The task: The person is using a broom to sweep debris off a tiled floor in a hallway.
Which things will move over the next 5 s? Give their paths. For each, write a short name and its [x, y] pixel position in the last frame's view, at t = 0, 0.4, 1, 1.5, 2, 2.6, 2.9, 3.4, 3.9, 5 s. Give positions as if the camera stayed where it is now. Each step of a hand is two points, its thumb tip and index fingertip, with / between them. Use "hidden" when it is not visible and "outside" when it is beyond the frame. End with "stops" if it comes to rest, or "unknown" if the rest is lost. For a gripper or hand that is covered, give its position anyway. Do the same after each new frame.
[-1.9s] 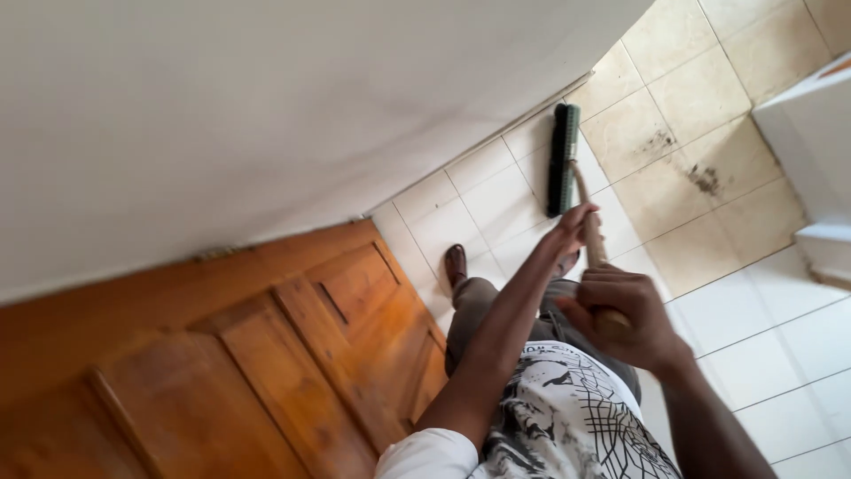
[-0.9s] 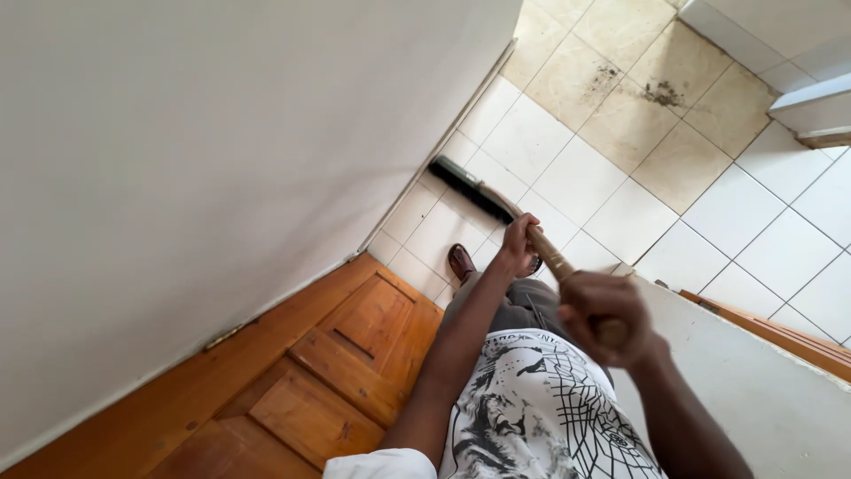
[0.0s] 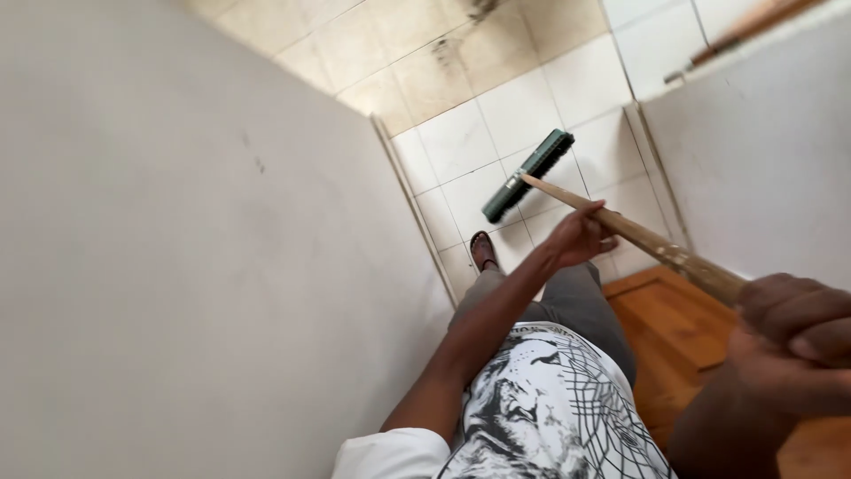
green push broom with wooden handle: [578, 202] [650, 253] [618, 228] [648, 248] [745, 307] [722, 167] [682, 105] [693, 129] [615, 103] [531, 198]
left hand: [603, 201]/[607, 219] [659, 256]/[667, 271] [632, 239]/[636, 245] [647, 239]/[642, 249] [706, 282]/[705, 292] [685, 195]/[695, 195] [649, 132]/[656, 140] [685, 154]/[691, 160] [618, 128]/[626, 133] [548, 188]/[549, 194]
right hand: [845, 384]/[791, 345] [825, 374]/[775, 390] outside/[842, 410] outside outside outside outside outside [850, 195]/[815, 220] [697, 283]/[684, 306]

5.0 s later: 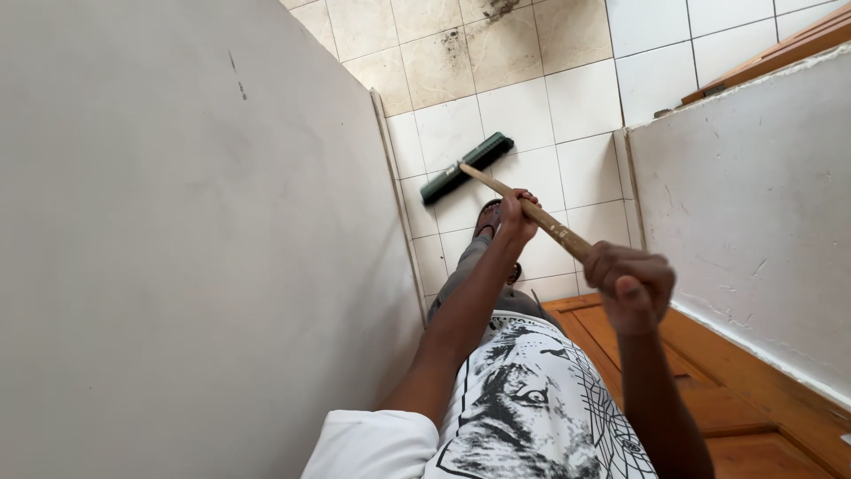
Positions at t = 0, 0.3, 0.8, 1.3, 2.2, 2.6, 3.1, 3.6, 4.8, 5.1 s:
green push broom with wooden handle: [503, 189] [488, 191] [474, 238] [471, 223] [448, 158] [455, 174] [447, 168] [435, 137] [446, 124] [462, 146]
left hand: [524, 189]/[523, 195] [513, 191]/[513, 196] [499, 221]/[500, 226] [500, 217]/[505, 221] [476, 173]/[479, 182] [500, 186]/[504, 191] [484, 181]/[487, 190] [473, 151]/[478, 159] [489, 134]/[496, 142] [505, 133]/[513, 142]
right hand: [627, 277]/[614, 301] [590, 315]/[593, 337] [563, 284]/[568, 318] [581, 319]/[575, 338] [467, 258]/[474, 270] [570, 367]/[553, 355] [489, 302]/[495, 302] [475, 277]/[474, 275] [546, 303]/[547, 294] [745, 253]/[708, 242]

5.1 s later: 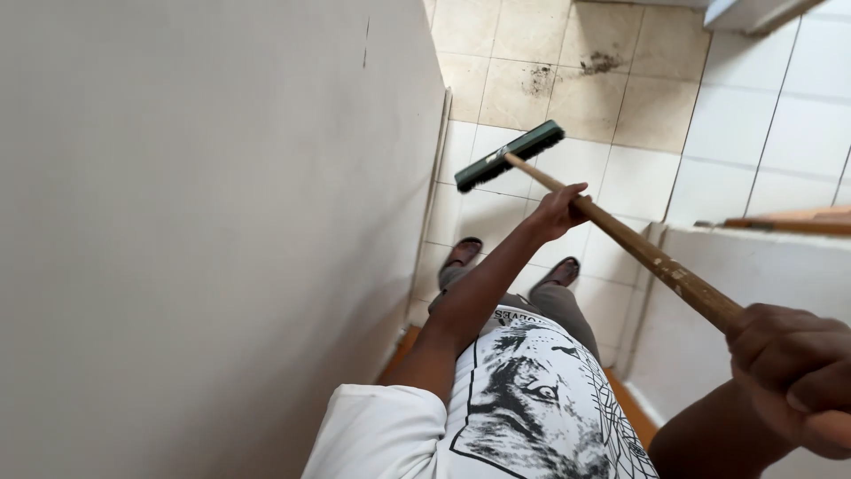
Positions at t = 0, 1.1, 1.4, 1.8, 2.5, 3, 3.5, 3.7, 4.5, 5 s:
green push broom with wooden handle: [552, 184] [515, 326] [502, 321] [505, 292] [493, 141] [527, 52] [536, 213] [519, 257] [520, 150] [554, 89]
left hand: [583, 184]/[585, 195] [514, 266]/[517, 270] [500, 270]/[502, 271] [505, 250]/[506, 250] [518, 141]/[522, 142] [560, 71]/[565, 75] [551, 185]/[556, 188] [526, 224]/[530, 220] [544, 137]/[547, 141] [567, 118]/[570, 123]
right hand: outside/[804, 391] [697, 309]/[665, 293] [608, 279]/[640, 277] [625, 230]/[654, 238] [695, 3]/[722, 38] outside/[810, 32] [810, 66]/[816, 98] [682, 156]/[695, 159] [641, 10]/[668, 51] [649, 178]/[694, 165]

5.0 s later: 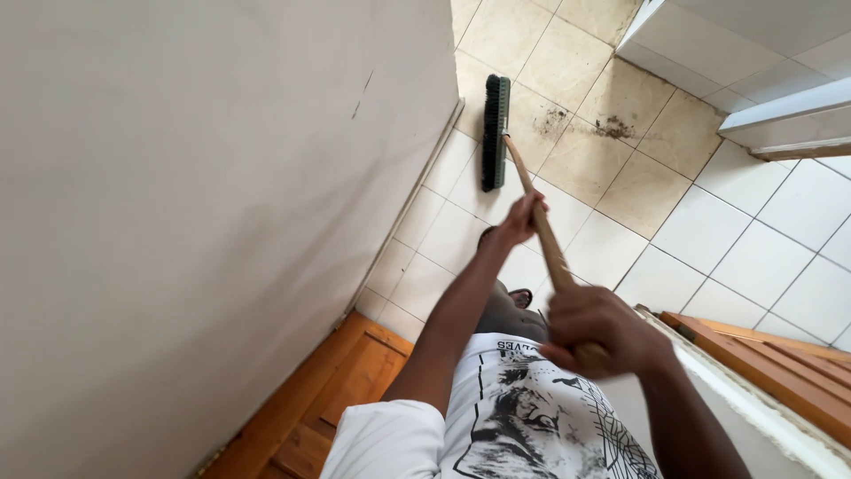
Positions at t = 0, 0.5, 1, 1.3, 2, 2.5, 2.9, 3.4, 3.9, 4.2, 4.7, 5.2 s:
green push broom with wooden handle: [527, 185] [596, 267] [552, 322] [516, 280] [523, 274] [511, 315] [527, 287] [574, 408] [605, 427] [631, 388] [688, 433] [689, 372]
left hand: [542, 193]/[543, 198] [617, 265]/[618, 274] [565, 307]/[565, 313] [527, 276]/[528, 281] [531, 281]/[528, 286] [518, 325]/[515, 328] [524, 296]/[521, 295] [556, 401]/[548, 401] [591, 415]/[576, 411] [609, 368]/[602, 367] [663, 396]/[656, 404] [655, 372]/[646, 374]
right hand: [540, 350]/[579, 353] outside outside outside outside outside [499, 467]/[479, 466] outside outside outside outside outside

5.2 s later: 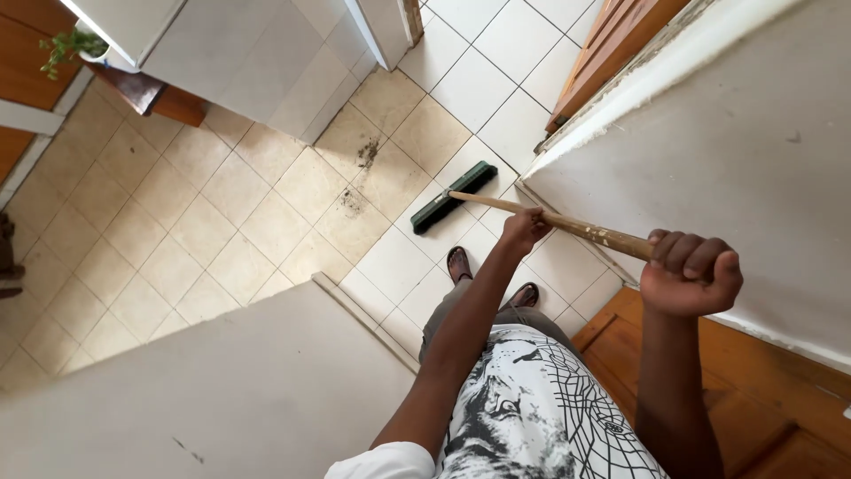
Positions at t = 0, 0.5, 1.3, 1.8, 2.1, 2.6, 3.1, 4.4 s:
green push broom with wooden handle: [509, 206] [460, 168] [497, 27] [468, 31] [414, 76] [442, 6] [371, 7] outside
left hand: [539, 206]/[541, 213] [496, 171]/[502, 180] [501, 53]/[509, 60] [490, 36]/[497, 37] [444, 82]/[448, 83] [460, 34]/[469, 31] [397, 45]/[406, 38] outside
right hand: [732, 253]/[693, 281] [634, 180]/[603, 207] [490, 42]/[517, 36] outside outside outside outside outside

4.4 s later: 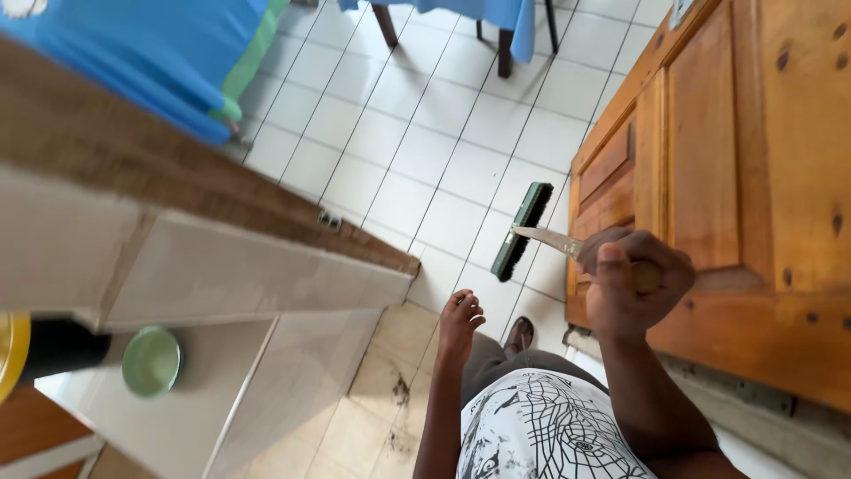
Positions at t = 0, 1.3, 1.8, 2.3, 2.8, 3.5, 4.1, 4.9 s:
green push broom with wooden handle: [558, 241] outside outside outside outside outside outside outside
left hand: [470, 297]/[470, 293] [524, 1]/[524, 7] outside outside outside outside outside outside
right hand: [608, 245]/[609, 269] outside outside outside outside outside outside outside

